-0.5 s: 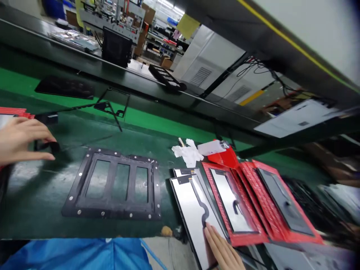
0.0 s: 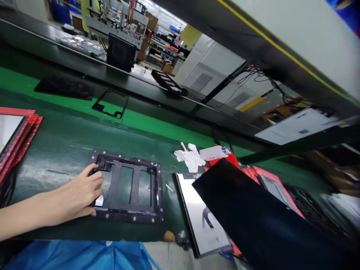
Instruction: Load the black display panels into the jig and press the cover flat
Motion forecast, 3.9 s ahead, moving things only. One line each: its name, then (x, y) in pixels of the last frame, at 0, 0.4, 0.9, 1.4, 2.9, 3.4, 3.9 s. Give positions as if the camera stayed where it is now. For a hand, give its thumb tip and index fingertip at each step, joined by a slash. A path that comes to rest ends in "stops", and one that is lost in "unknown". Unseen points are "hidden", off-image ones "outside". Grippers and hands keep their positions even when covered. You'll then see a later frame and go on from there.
black display panel: (174, 212) (153, 201) (126, 186) (124, 186) (122, 184) (123, 183) (122, 186)
left hand: (97, 211)/(98, 197) (100, 202)/(106, 182) (94, 188)/(100, 164) (93, 187)/(100, 165) (101, 182)/(102, 158) (103, 174)/(105, 151) (85, 197)/(95, 174)

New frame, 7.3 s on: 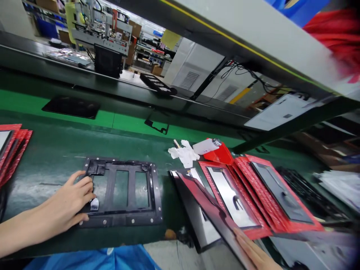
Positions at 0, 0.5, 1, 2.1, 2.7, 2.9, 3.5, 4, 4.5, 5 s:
thin black plastic bezel: (121, 189) (122, 190) (109, 180) hidden hidden hidden hidden hidden hidden hidden
left hand: (92, 214)/(96, 201) (92, 222)/(96, 200) (88, 197)/(93, 180) (87, 194)/(93, 172) (85, 190)/(96, 174) (88, 199)/(96, 174) (88, 199)/(95, 175) (101, 183)/(99, 159) (92, 187)/(95, 165) (81, 204)/(91, 180)

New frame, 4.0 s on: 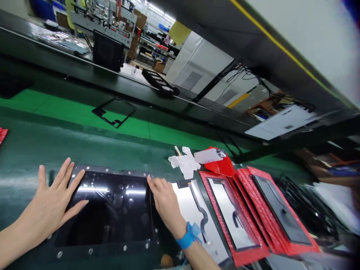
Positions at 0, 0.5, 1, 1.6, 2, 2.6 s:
black display panel: (108, 208) (106, 211) (106, 209) (107, 209) (108, 210) (112, 215)
left hand: (88, 199)/(87, 170) (77, 203)/(82, 177) (61, 226)/(76, 197) (68, 235)/(70, 195) (72, 244)/(70, 195) (69, 226)/(71, 196)
right hand: (155, 189)/(146, 178) (155, 203)/(142, 192) (146, 240)/(156, 191) (158, 195)/(155, 179) (134, 183)/(121, 169) (127, 179)/(121, 165)

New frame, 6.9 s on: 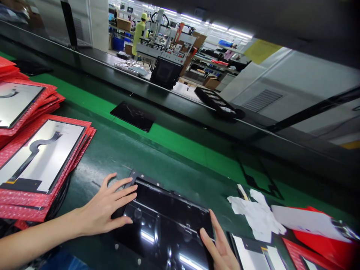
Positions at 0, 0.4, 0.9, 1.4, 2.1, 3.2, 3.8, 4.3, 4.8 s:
black display panel: (166, 229) (167, 229) (168, 238) (167, 240) (158, 227) (155, 225) (157, 225) (159, 230) (163, 238)
left hand: (128, 217)/(139, 195) (128, 215)/(139, 194) (125, 205)/(137, 191) (125, 228)/(139, 194) (137, 211)/(140, 182) (118, 222)/(134, 199) (120, 226)/(131, 198) (121, 255)/(130, 197) (123, 250)/(131, 201)
right hand: (204, 225)/(212, 210) (203, 225)/(212, 210) (199, 227)/(213, 212) (199, 230)/(210, 218) (215, 230)/(204, 211) outside/(212, 233) (217, 256)/(208, 229) (182, 205)/(176, 183) (185, 203)/(181, 182)

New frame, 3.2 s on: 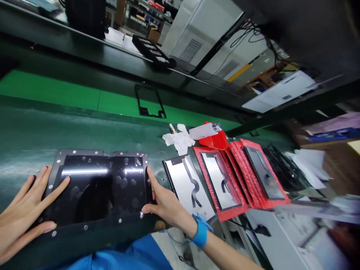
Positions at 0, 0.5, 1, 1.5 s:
black display panel: (100, 189) (98, 189) (98, 192) (98, 198)
left hand: (56, 210)/(67, 180) (59, 212)/(59, 181) (69, 233)/(52, 183) (62, 232)/(50, 187)
right hand: (144, 207)/(150, 167) (149, 181)/(144, 167) (118, 160)/(107, 144) (116, 158)/(110, 141)

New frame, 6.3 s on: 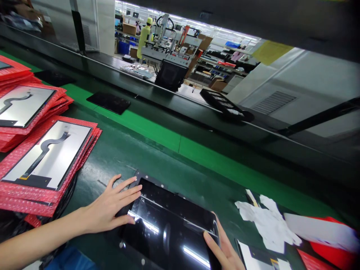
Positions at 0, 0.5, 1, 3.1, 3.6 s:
black display panel: (172, 229) (172, 239) (171, 239) (153, 222) (161, 224)
left hand: (132, 219)/(143, 193) (129, 204)/(141, 192) (131, 224)/(143, 196) unknown
right hand: (207, 226)/(212, 210) (203, 226)/(214, 214) (204, 228)/(214, 215) outside/(218, 239) (211, 269)/(217, 244)

